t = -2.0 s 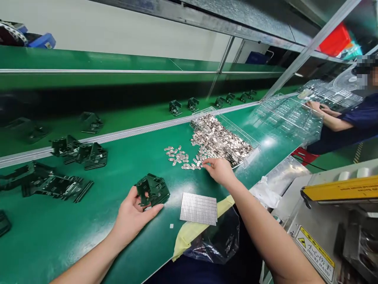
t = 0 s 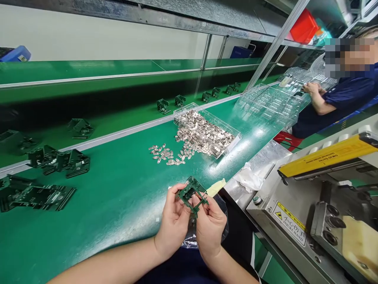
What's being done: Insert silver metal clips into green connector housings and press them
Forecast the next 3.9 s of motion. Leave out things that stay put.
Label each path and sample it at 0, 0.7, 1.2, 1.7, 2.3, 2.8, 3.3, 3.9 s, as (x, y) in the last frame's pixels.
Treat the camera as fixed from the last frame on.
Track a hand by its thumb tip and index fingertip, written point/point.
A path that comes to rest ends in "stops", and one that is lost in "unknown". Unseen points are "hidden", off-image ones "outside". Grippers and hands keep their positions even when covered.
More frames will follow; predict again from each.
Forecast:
green connector housing: (193, 196) (195, 196) (195, 200) (195, 198) (195, 202) (198, 206) (203, 212) (208, 222)
small silver metal clip: (196, 200) hidden hidden (196, 202) (197, 207) (200, 209) hidden hidden
left hand: (191, 201)/(184, 188) (194, 200)/(188, 189) (195, 202)/(189, 192) (201, 205)/(189, 189) (201, 209)/(189, 192) (201, 209)/(194, 195) (202, 217)/(197, 201) (200, 226)/(204, 213)
right hand: (193, 199)/(193, 194) (202, 199)/(203, 196) (198, 195)/(202, 201) (234, 219)/(226, 205) (240, 230)/(227, 215) (229, 239)/(223, 237) (214, 220)/(209, 221) (209, 219)/(218, 211)

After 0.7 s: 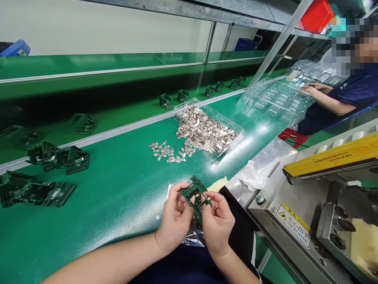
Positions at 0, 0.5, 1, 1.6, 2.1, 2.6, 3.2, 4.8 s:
green connector housing: (196, 196) (195, 199) (195, 197) (196, 201) (199, 205) (204, 212) (209, 222) outside
green connector housing: hidden hidden outside outside outside outside hidden (287, 248)
small silver metal clip: hidden hidden (197, 202) (197, 206) (200, 209) hidden hidden hidden
left hand: (194, 199)/(189, 188) (196, 201)/(190, 191) (202, 205)/(190, 188) (201, 209)/(190, 191) (202, 209)/(194, 195) (203, 217)/(198, 201) (201, 226)/(204, 213) (275, 259)/(280, 226)
right hand: (202, 198)/(204, 196) (198, 194)/(203, 200) (236, 220)/(228, 205) (242, 232)/(229, 216) (231, 240)/(224, 239) (215, 221)/(210, 221) (210, 219)/(219, 212) unknown

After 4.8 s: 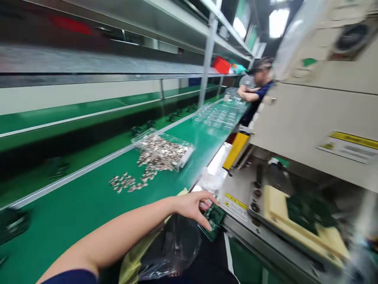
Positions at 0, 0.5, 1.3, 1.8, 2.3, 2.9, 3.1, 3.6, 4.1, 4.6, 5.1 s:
green connector housing: (213, 219) (208, 217) (104, 141) (114, 139) stops
green connector housing: (57, 167) (57, 167) (57, 167) (69, 153) (76, 225) (121, 222) (126, 226) (127, 231) (132, 239) (150, 237) (158, 201)
small silver metal clip: hidden hidden (139, 175) (145, 172) (131, 201) (125, 223) hidden hidden hidden hidden hidden
left hand: (211, 234)/(218, 207) (203, 221)/(216, 205) (109, 140)/(93, 136) (72, 157)/(65, 153) (82, 242)/(58, 213) (123, 230)/(112, 214) (123, 233)/(117, 216) (120, 231)/(117, 219) (128, 237)/(125, 223) (148, 234)/(145, 221) (157, 203)/(156, 193)

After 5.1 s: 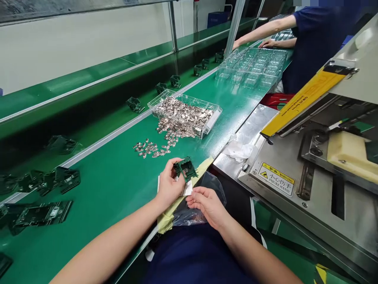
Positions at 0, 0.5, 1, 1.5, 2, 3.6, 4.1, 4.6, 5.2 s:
green connector housing: hidden hidden outside outside outside (255, 199) (247, 191) (122, 102) (127, 108)
green connector housing: (185, 169) (189, 172) (184, 167) (192, 173) (200, 179) outside hidden hidden hidden
green connector housing: (61, 144) (61, 144) (61, 144) (61, 144) (61, 144) (61, 144) (61, 144) (61, 144) (82, 127)
left hand: (186, 172)/(184, 162) (186, 175)/(186, 163) (182, 168)/(179, 159) (185, 175)/(183, 165) (189, 184)/(189, 171) (253, 202)/(256, 180) (241, 193)/(257, 180) (129, 104)/(117, 100) (92, 127)/(80, 121)
right hand: (190, 192)/(190, 196) (190, 197)/(192, 198) (199, 194)/(197, 194) (198, 181)/(195, 181) (191, 181)/(194, 184) outside unknown

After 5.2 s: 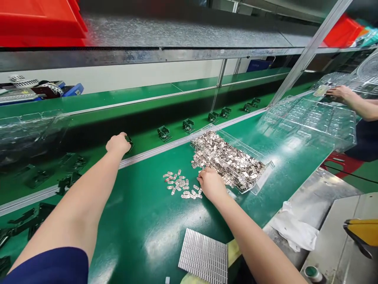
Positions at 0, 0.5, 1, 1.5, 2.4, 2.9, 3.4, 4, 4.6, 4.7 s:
silver ribbed slab of small magnets: (204, 257) (204, 257) (204, 257) (204, 257) (204, 257) (204, 257) (213, 269) (214, 267) (201, 258) (201, 258)
green connector housing: (127, 142) (143, 217) (142, 229) (199, 271) outside outside (228, 257) (226, 244) (224, 245) (224, 251)
small silver metal clip: hidden (199, 175) (205, 219) outside hidden hidden hidden hidden hidden hidden
left hand: (134, 143)/(127, 135) (150, 219)/(141, 200) (143, 236)/(144, 197) outside/(195, 252) outside/(210, 279) outside (218, 253)/(219, 232) (216, 247)/(221, 228) (221, 247)/(216, 225) (223, 253)/(216, 230)
right hand: (201, 177)/(200, 180) (195, 179)/(199, 179) (205, 218)/(212, 213) outside outside outside outside outside (235, 282)/(232, 277) outside/(243, 279)

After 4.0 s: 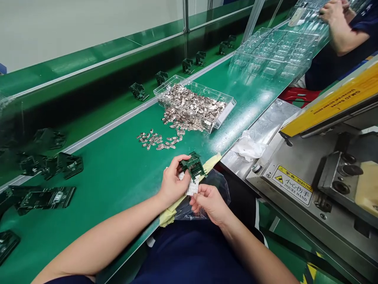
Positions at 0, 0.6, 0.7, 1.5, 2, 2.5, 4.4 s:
silver ribbed slab of small magnets: (188, 184) (178, 181) stops
green connector housing: hidden outside outside outside outside outside (127, 90)
green connector housing: (193, 166) (187, 163) (186, 165) (205, 189) (238, 207) hidden hidden
left hand: (188, 172)/(190, 158) (188, 167)/(183, 155) (187, 169)/(181, 157) (198, 194)/(197, 180) (229, 206)/(231, 189) outside (138, 92)/(125, 85)
right hand: (190, 196)/(193, 198) (206, 189)/(205, 188) (212, 188)/(210, 184) (203, 190)/(206, 195) (245, 214)/(255, 209) unknown

